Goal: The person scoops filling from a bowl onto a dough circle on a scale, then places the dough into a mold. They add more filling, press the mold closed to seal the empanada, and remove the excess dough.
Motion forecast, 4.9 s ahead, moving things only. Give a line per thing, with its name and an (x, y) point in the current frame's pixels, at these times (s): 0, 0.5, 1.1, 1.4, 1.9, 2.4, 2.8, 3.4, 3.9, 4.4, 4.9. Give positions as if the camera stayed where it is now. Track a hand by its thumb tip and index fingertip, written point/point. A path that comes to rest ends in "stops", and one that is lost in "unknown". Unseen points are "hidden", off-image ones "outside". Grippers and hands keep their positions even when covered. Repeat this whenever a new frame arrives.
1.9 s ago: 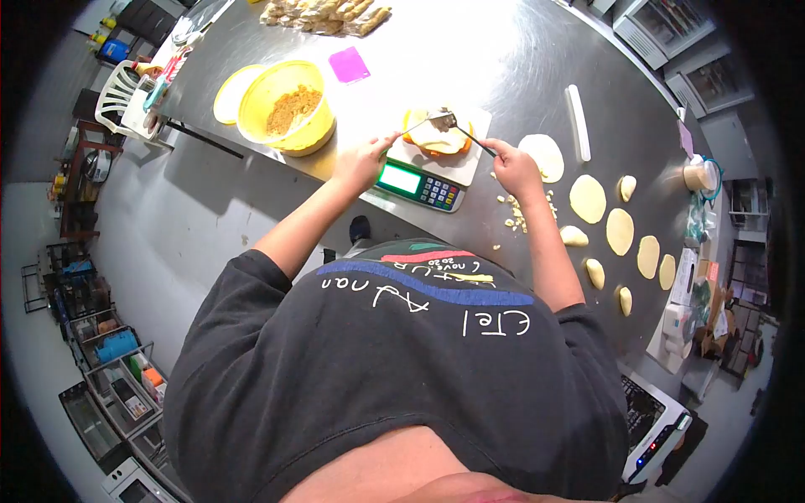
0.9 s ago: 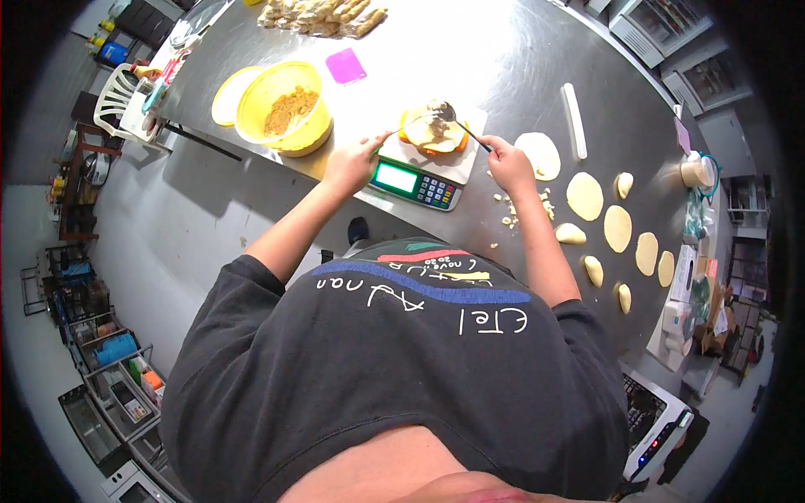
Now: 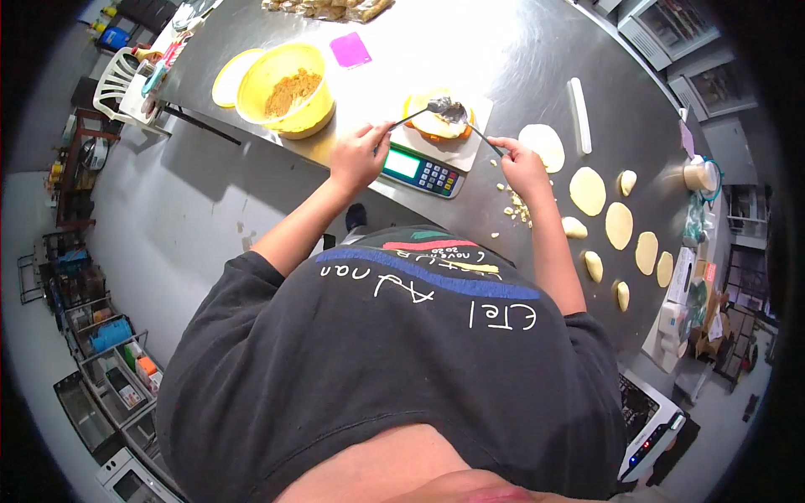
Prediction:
metal spoon: (415, 114) (419, 119) (412, 106) (412, 110) (401, 109) (397, 102) (390, 99) (372, 87) (362, 97) (384, 104) (417, 114)
metal spoon: (475, 130) (474, 132) (483, 131) (472, 128) (482, 124) (492, 123) (495, 122) (475, 119) (456, 133) (455, 131) (453, 140)
left hand: (387, 138)/(392, 126) (391, 140)/(395, 129) (384, 125)/(382, 122) (388, 128)/(388, 125) (381, 124)/(382, 122) (373, 129)/(374, 125) (366, 129)/(370, 123) (328, 122)/(335, 114) (319, 110)/(327, 103) (344, 109)/(352, 101) (378, 117)/(387, 112)
right hand: (509, 161)/(492, 142) (506, 160)/(490, 144) (521, 165)/(503, 146) (510, 155)/(490, 139) (520, 156)/(503, 139) (530, 160)/(512, 138) (534, 163)/(516, 139) (505, 167)/(492, 140) (476, 185)/(470, 156) (471, 182)/(468, 153) (469, 180)/(464, 157)

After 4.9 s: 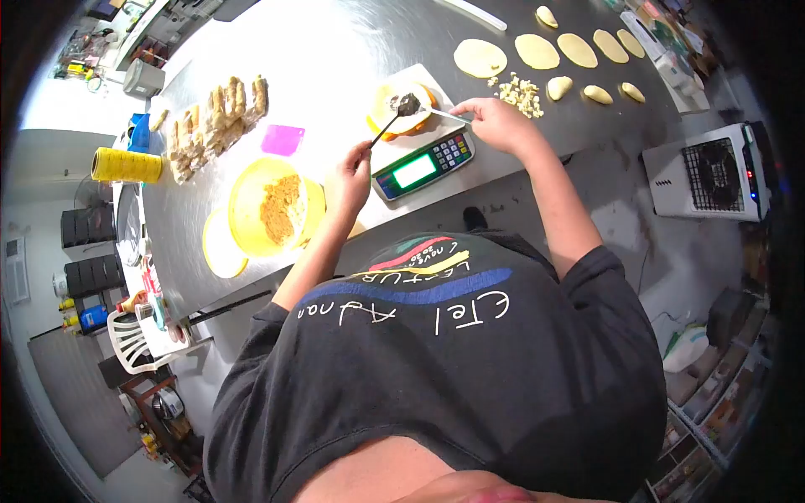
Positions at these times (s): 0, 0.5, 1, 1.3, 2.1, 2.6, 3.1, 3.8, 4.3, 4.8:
metal spoon: (389, 123) (387, 119) (381, 114) (384, 126) (375, 124) (366, 122) (278, 187) (313, 180) (405, 79) (414, 57)
metal spoon: (436, 112) (446, 111) (448, 94) (441, 91) (429, 89) (406, 112) (326, 127) (289, 201) stops
left hand: (366, 154)/(367, 145) (367, 151)/(367, 140) (378, 149)/(378, 142) (386, 153)/(392, 147) (378, 158)/(392, 150) (365, 158)/(384, 149) (286, 230)/(304, 216) (324, 204)/(328, 178) (358, 172)/(360, 166) (348, 167)/(343, 162)
right hand: (479, 125)/(457, 115) (498, 119)/(474, 111) (506, 106)/(480, 95) (498, 102)/(471, 88) (484, 99)/(458, 84) (457, 123)/(431, 112) (362, 138)/(332, 135) (334, 196)/(313, 167) (437, 114)/(423, 81) (444, 92)/(439, 82)

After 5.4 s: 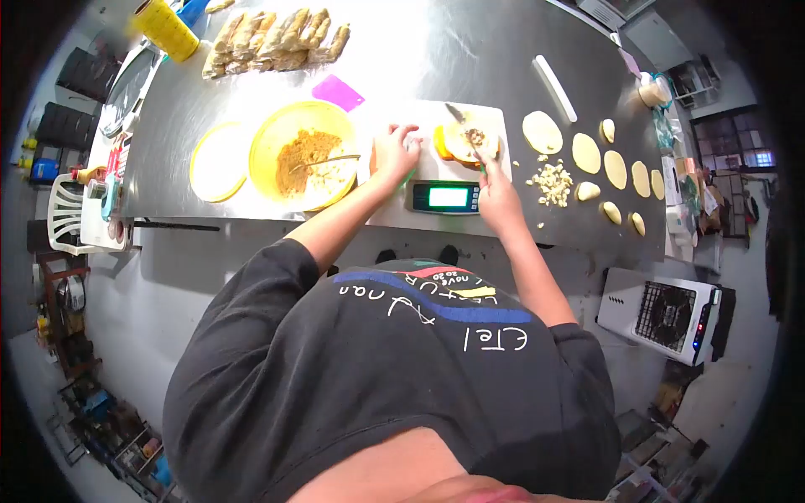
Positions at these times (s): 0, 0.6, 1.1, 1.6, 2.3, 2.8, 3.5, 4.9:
metal spoon: (468, 135) (426, 156) (409, 133) (364, 135) (490, 103) (449, 111) (579, 158) (658, 225)
orange empanada mold: (467, 141) (467, 141) (467, 141) (467, 141) (468, 140) (432, 143) (505, 180) (627, 233)
dough circle with filling: (472, 137) (472, 137) (472, 137) (472, 137) (470, 136) (436, 141) (505, 180) (625, 231)
left hand: (419, 144)/(416, 132) (392, 176)/(387, 161) (394, 192)/(392, 181) (392, 203)/(393, 195) (398, 176)/(392, 163) (391, 141)/(400, 142) (483, 139)/(525, 158) (631, 191)/(647, 215)
right hand: (489, 178)/(485, 156) (453, 191)/(442, 166) (454, 182)/(432, 150) (413, 155)/(385, 140) (491, 156)/(498, 123) (459, 154)/(463, 130) (576, 204)/(585, 175) (683, 243)/(679, 236)

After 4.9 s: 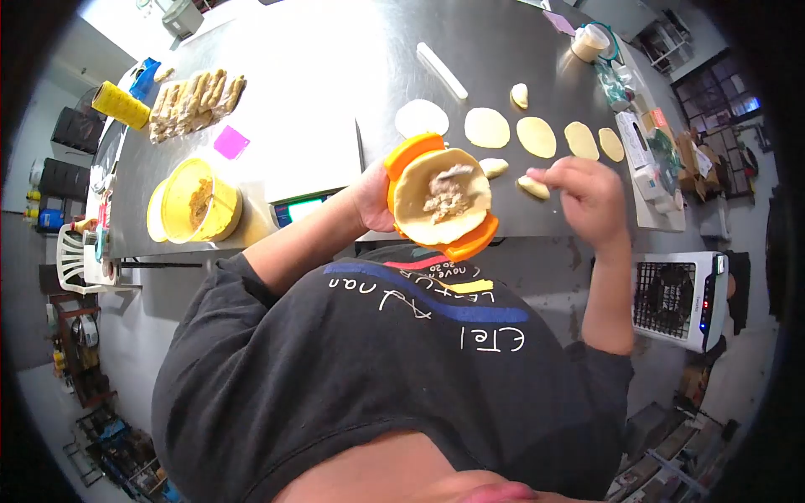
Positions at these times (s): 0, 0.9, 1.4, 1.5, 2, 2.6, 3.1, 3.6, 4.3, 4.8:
metal spoon: (488, 171) (498, 176) (504, 185) (500, 187) (508, 182) (502, 201) (489, 203) (481, 194) (497, 198) (492, 197)
orange empanada mold: (440, 197) (443, 189) (454, 194) (451, 198) (454, 200) (455, 207) (451, 200) (447, 200) (443, 206) (404, 206)
dough circle with filling: (441, 196) (444, 189) (454, 195) (452, 200) (454, 202) (455, 209) (451, 202) (447, 201) (443, 208) (404, 207)
left hand: (419, 140)/(459, 162) (418, 131)/(461, 151) (431, 133)/(475, 157) (432, 137)/(472, 161) (437, 140)/(482, 159) (437, 146)/(474, 168) (430, 143)/(465, 163) (428, 141)/(463, 163) (423, 145)/(458, 166) unknown
right hand: (563, 184)/(537, 175) (577, 179)/(556, 174) (577, 186)/(555, 182) (575, 188)/(553, 183) (583, 188)/(562, 182) (572, 194)/(553, 191) (569, 205)/(544, 198) (558, 198)/(534, 192) (570, 208)/(551, 199) (570, 202)/(548, 193)

